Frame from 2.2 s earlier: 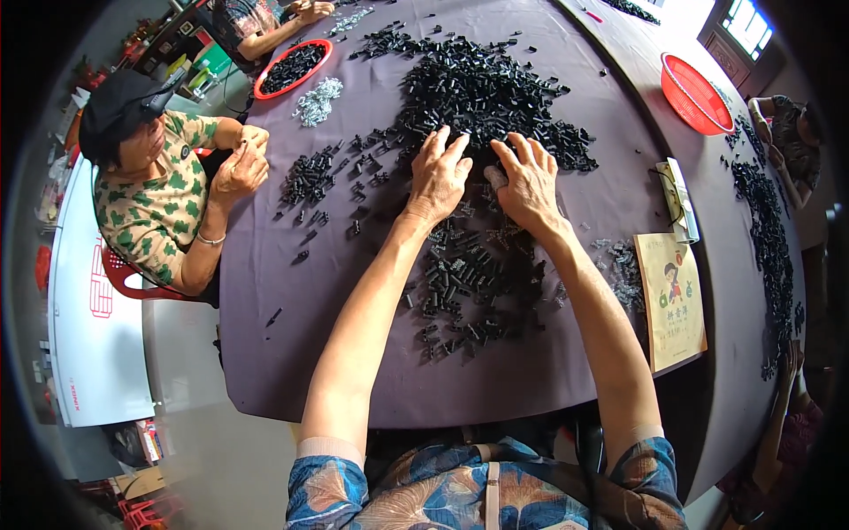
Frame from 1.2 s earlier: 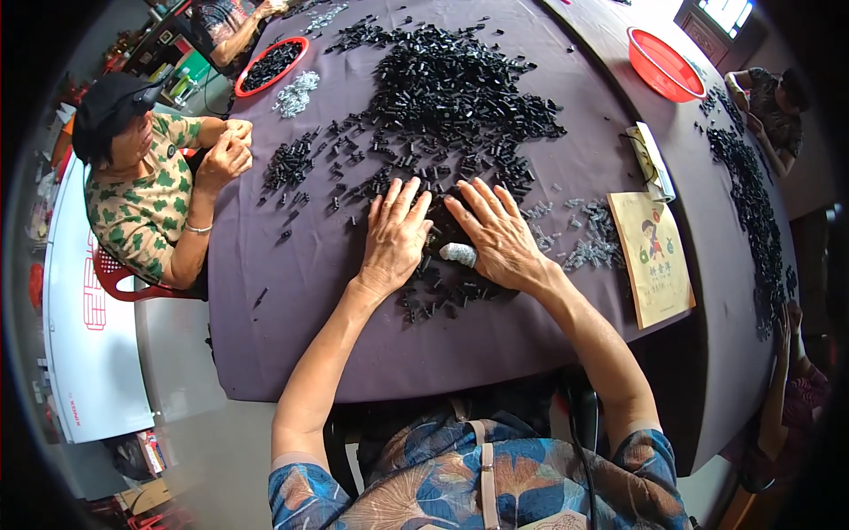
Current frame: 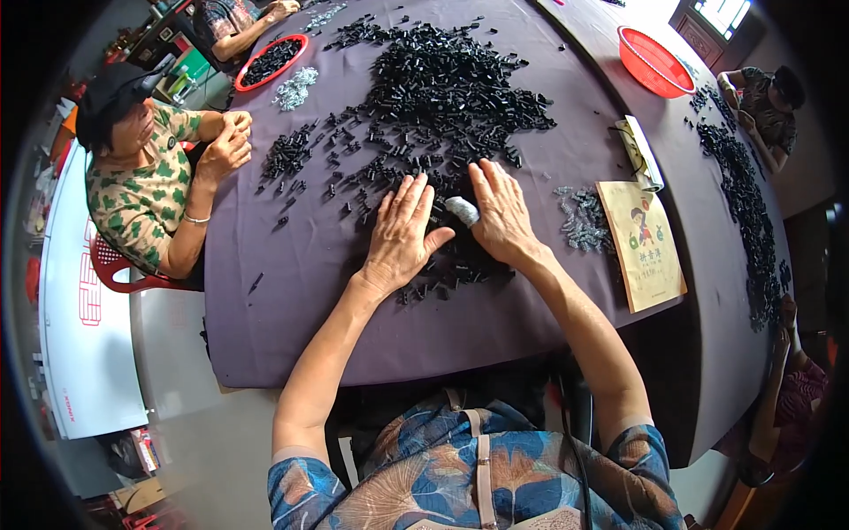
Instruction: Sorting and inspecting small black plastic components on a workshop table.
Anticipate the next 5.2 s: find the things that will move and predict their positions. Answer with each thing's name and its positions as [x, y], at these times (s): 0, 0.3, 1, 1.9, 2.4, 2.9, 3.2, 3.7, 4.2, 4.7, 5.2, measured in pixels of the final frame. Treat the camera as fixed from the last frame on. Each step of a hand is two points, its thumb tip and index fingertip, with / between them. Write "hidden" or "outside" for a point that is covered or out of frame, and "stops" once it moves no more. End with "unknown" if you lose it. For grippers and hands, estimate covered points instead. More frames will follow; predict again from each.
batch of small black plastic components: [444, 228] [438, 231] [444, 225] [443, 228] [446, 219] [442, 225] [447, 223] [446, 224] [444, 220] [438, 205] [438, 201]
left hand: [447, 230]/[428, 185] [450, 259]/[424, 195] [454, 262]/[433, 203] [473, 242]/[449, 182] unknown
right hand: [453, 203]/[476, 164] [439, 236]/[433, 190] [461, 245]/[472, 193] [461, 193]/[463, 159] [480, 211]/[482, 172] [454, 215]/[455, 174] [458, 175]/[470, 136] [455, 191]/[455, 155] [422, 201]/[422, 163] [434, 243]/[433, 198] [434, 240]/[440, 193]

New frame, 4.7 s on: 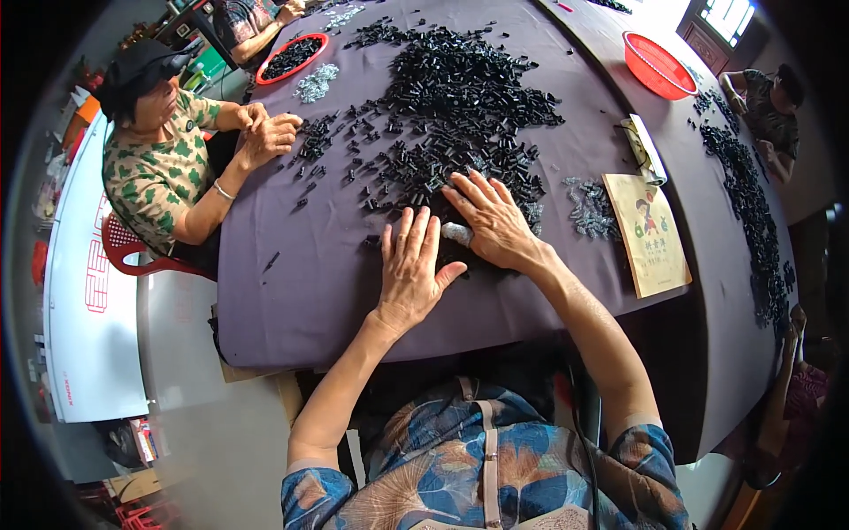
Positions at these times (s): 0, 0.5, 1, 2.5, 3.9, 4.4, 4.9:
left hand: [462, 265]/[433, 216] [458, 269]/[434, 227] [442, 259]/[423, 217] stops
right hand: [448, 229]/[449, 187] [448, 226]/[456, 182] [453, 255]/[439, 224] [472, 192]/[474, 166] [511, 197]/[527, 171] [447, 212]/[456, 177] [492, 192]/[481, 168]

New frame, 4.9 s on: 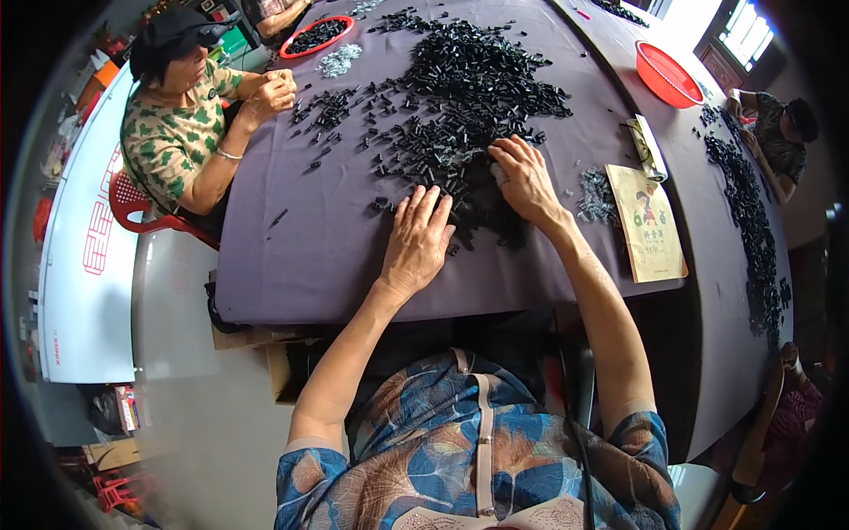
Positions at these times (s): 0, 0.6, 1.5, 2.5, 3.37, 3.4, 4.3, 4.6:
batch of small black plastic components: [451, 166] [466, 170] [467, 182] stops
left hand: [450, 229]/[447, 197] [437, 193]/[433, 162] [419, 126]/[415, 106] [451, 140]/[464, 122] [467, 188]/[443, 140] [467, 188]/[443, 140] [475, 199]/[447, 148] [477, 192]/[444, 139]
right hand: [499, 172]/[490, 148] [508, 170]/[507, 153] [497, 128]/[501, 108] [466, 154]/[465, 139] [464, 155]/[469, 128] [466, 153]/[471, 128] [469, 174]/[463, 138] [478, 166]/[463, 130]

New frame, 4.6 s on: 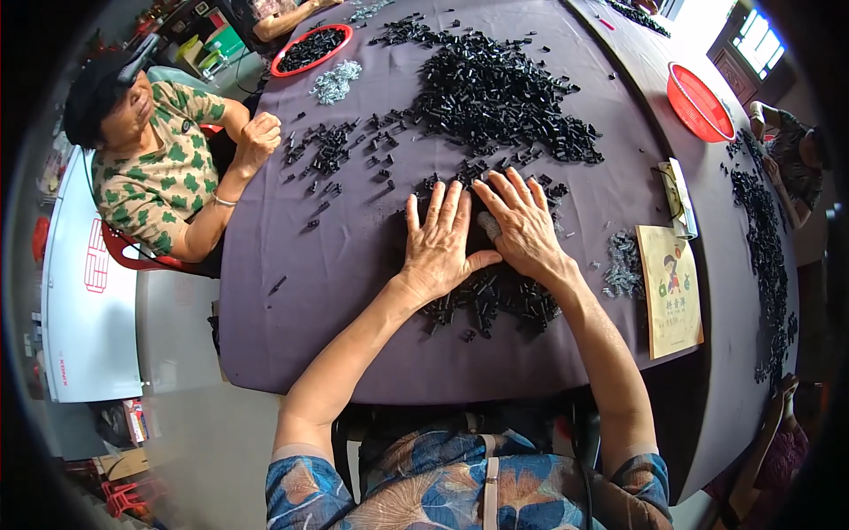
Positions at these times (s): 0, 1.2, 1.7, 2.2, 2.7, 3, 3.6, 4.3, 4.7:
batch of small black plastic components: [482, 248] [483, 244] [479, 239] [475, 226] [476, 231] stops
left hand: [496, 258]/[460, 192] [477, 263]/[453, 204] [473, 266]/[453, 216] [465, 331]/[442, 280] [464, 333]/[441, 284] [452, 330]/[441, 296] [466, 333]/[466, 329] [473, 322]/[465, 317] [477, 319]/[463, 314]
right hand: [497, 223]/[482, 182] [518, 239]/[522, 200] [511, 240]/[512, 204] [517, 298]/[529, 255] [551, 285]/[558, 252] [538, 329]/[530, 314] [488, 331]/[494, 322] [510, 334]/[515, 325] [520, 339]/[515, 323]

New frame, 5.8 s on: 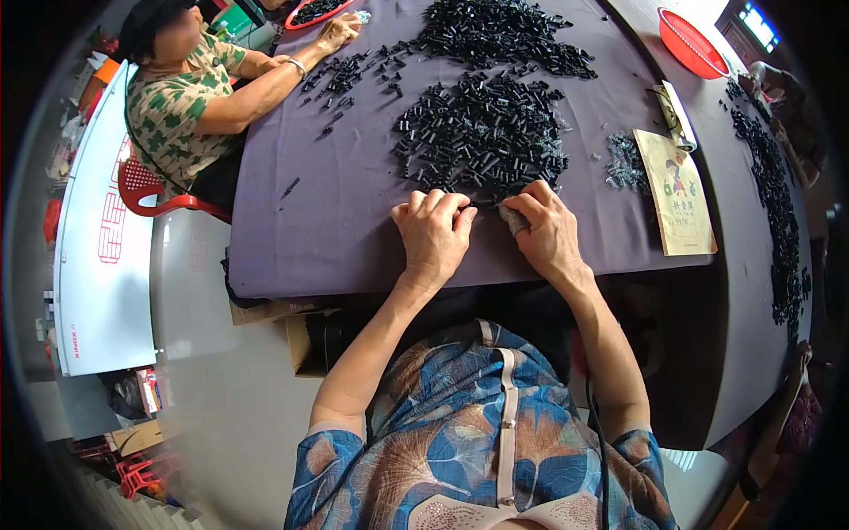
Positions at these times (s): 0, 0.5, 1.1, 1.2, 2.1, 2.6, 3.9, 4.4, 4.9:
left hand: [470, 210]/[465, 206] [477, 211]/[475, 199] [459, 199]/[458, 196] [456, 200]/[455, 196] [477, 224]/[475, 215] [478, 230]/[484, 211] [308, 333]/[313, 337] [292, 314]/[295, 320] [288, 239]/[292, 232]
right hand: [518, 221]/[510, 205] [519, 224]/[510, 207] [515, 220]/[508, 202] [517, 220]/[507, 198] [491, 229]/[490, 210] [492, 230]/[493, 220] [502, 236]/[490, 219] stops

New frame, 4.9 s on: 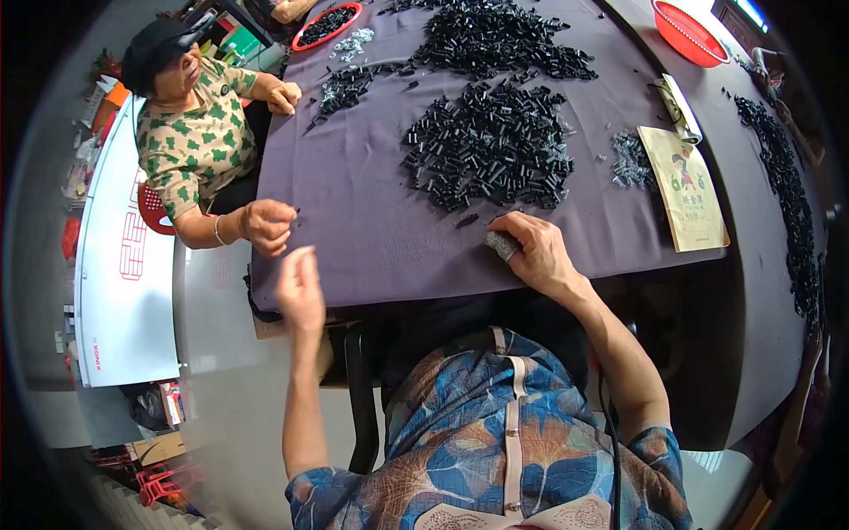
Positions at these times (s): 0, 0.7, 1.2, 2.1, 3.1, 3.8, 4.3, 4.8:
left hand: [306, 256]/[310, 249] [470, 202]/[479, 180] [445, 223]/[460, 192] [452, 228]/[469, 200] [467, 204]/[468, 191] [473, 187]/[469, 178] [479, 204]/[473, 194] [480, 209]/[477, 193]
right hand: [506, 246]/[497, 229] [506, 251]/[494, 229] [509, 250]/[495, 230] [527, 230]/[513, 208] unknown

